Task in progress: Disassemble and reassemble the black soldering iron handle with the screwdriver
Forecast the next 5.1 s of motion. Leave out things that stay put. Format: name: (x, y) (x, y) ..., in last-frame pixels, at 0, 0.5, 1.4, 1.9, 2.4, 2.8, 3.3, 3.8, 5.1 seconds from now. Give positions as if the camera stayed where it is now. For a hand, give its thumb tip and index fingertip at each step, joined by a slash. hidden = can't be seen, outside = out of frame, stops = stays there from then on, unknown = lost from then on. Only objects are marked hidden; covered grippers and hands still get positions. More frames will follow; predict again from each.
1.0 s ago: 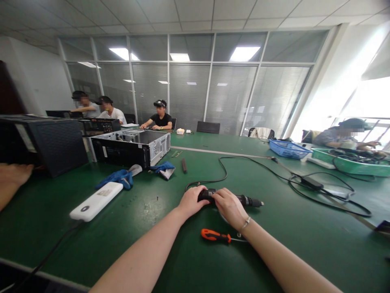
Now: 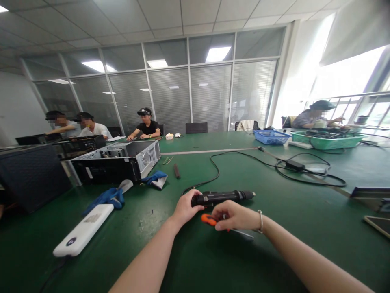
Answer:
orange and black screwdriver: (224, 225) (232, 184) (219, 191) (218, 191) (220, 194) (217, 195) stops
right hand: (216, 226)/(214, 222) (229, 187)/(237, 170) (223, 196)/(216, 181) (224, 195)/(216, 180) (222, 200)/(218, 185) (221, 202)/(214, 188) stops

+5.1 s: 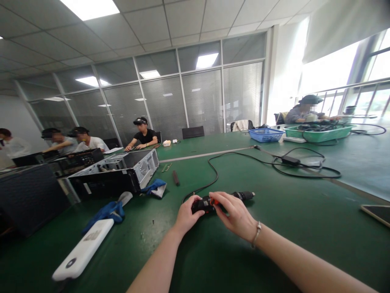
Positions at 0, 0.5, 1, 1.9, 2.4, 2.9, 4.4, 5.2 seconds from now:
orange and black screwdriver: (215, 202) (215, 199) (224, 198) (219, 238) stops
black corded soldering iron body: (221, 201) (221, 201) (221, 201) (222, 200) (222, 202) (220, 198) (302, 182) (300, 182)
black plastic handle cover: (211, 202) (211, 202) (212, 202) (215, 200) (214, 201) (215, 196) (293, 176) (293, 177)
left hand: (204, 213)/(203, 201) (203, 213)/(203, 201) (203, 214)/(202, 202) (203, 214)/(203, 201) (204, 215)/(203, 201) (199, 208)/(197, 196) (195, 208)/(196, 204) (195, 208)/(196, 204)
right hand: (218, 206)/(210, 194) (217, 205)/(210, 191) (219, 202)/(221, 194) (228, 254)/(222, 235) (217, 210)/(222, 210) (236, 200)/(232, 191) (304, 182)/(315, 191) (301, 181)/(306, 179)

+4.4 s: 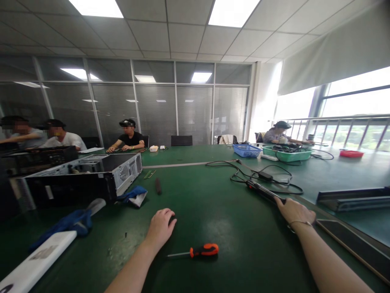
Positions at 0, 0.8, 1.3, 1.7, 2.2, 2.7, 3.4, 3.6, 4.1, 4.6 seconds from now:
black plastic handle cover: (268, 192) (267, 193) (263, 191) (262, 189) (264, 188) (263, 197) (269, 184) (262, 200) (263, 193) (268, 181)
right hand: (276, 198)/(284, 207) (273, 197)/(278, 196) (267, 195)/(269, 196) (267, 194)/(269, 194) (268, 192)/(272, 190) (263, 194)/(267, 203) (273, 188)/(271, 195) (264, 197)/(267, 203) (264, 195)/(267, 198) (277, 190)/(278, 187)

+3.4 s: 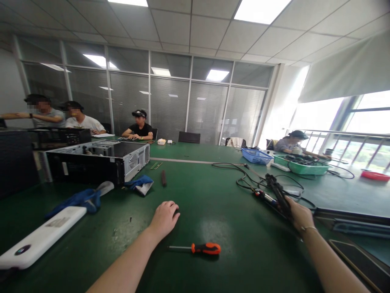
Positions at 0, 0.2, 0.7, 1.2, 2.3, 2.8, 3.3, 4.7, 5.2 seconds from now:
black plastic handle cover: (278, 193) (269, 207) (270, 201) (278, 189) (289, 200) (291, 203) stops
right hand: (283, 197)/(280, 204) (272, 205)/(274, 211) (273, 203)/(274, 207) (288, 201)/(289, 197) (279, 199)/(282, 199) (262, 191)/(266, 194) (266, 191)/(268, 195) (246, 199)/(247, 196) (228, 200)/(227, 194)

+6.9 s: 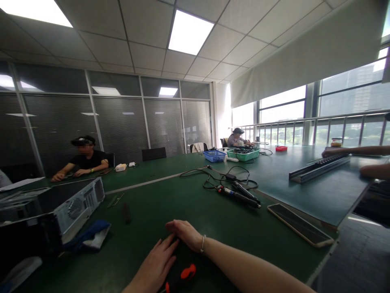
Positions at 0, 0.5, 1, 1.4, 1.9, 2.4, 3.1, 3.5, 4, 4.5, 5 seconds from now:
black corded soldering iron body: (236, 196) (236, 196) (236, 196) (236, 196) (236, 196) (236, 196) (238, 196) (222, 201) (181, 225) (179, 228) (179, 229)
left hand: (174, 257)/(181, 242) (174, 258)/(180, 242) (175, 260)/(180, 244) (174, 260)/(179, 245) (173, 259)/(179, 245) (171, 261)/(177, 247) (171, 261)/(177, 247) (171, 261)/(178, 249) (172, 266)/(182, 256) (159, 248)/(167, 239) (152, 246)/(156, 230)
right hand: (174, 221)/(166, 226) (175, 220)/(168, 224) (176, 219)/(171, 224) (181, 213)/(179, 217) (183, 212)/(182, 215) (206, 197)/(205, 197) (236, 199)/(237, 197) (221, 203)/(222, 200) (184, 230)/(180, 219) (182, 234)/(178, 221) (181, 230)/(178, 221)

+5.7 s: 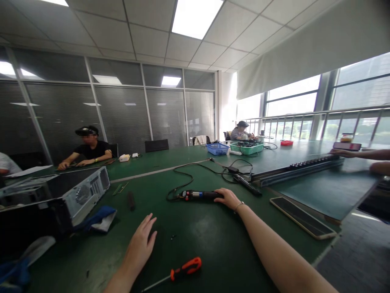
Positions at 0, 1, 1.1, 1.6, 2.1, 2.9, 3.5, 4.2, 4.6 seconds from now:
black corded soldering iron body: (206, 195) (234, 187) (234, 187) (234, 187) (234, 187) (232, 188) (207, 195) (182, 211) (178, 215)
black plastic handle cover: (247, 185) (245, 183) (243, 182) (204, 183) (173, 228) (174, 232) stops
left hand: (154, 231)/(157, 219) (155, 234)/(158, 227) (155, 234)/(158, 227) (156, 235)/(159, 225) (160, 236)/(162, 223) (161, 245)/(161, 231) (162, 247)/(161, 232) (163, 247)/(162, 233) (162, 237)/(158, 227)
right hand: (215, 200)/(214, 193) (249, 189)/(251, 188) (250, 188)/(251, 188) (218, 186)/(216, 181) (188, 225)/(181, 220) (235, 193)/(238, 187) (214, 199)/(212, 191) (192, 212)/(186, 203) (189, 214)/(185, 204)

